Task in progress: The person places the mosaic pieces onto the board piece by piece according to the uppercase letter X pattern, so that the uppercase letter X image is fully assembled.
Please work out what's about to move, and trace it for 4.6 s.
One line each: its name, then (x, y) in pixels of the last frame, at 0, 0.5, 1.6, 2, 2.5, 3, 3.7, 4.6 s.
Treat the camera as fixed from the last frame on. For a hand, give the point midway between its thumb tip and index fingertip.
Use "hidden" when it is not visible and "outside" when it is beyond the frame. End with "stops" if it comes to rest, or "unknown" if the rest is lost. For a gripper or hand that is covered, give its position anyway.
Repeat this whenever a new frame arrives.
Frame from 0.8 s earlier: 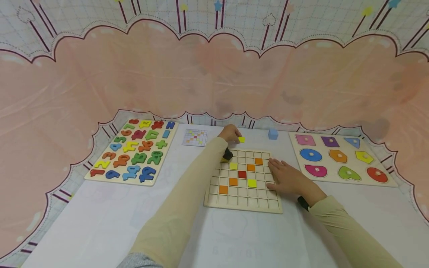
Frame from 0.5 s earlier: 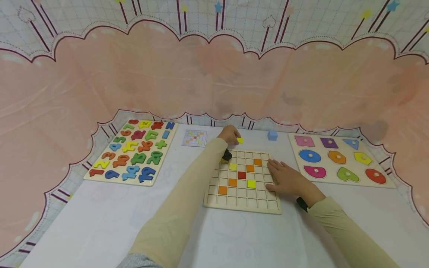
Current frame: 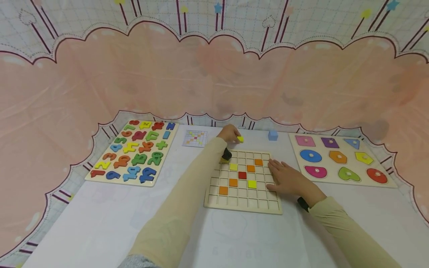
yellow square mosaic tile: (240, 139) (239, 139) (248, 159) (253, 178) (260, 190) (262, 193) stops
left hand: (236, 140) (234, 141) (242, 159) (248, 179) (256, 191) (256, 193) (255, 193) (241, 178)

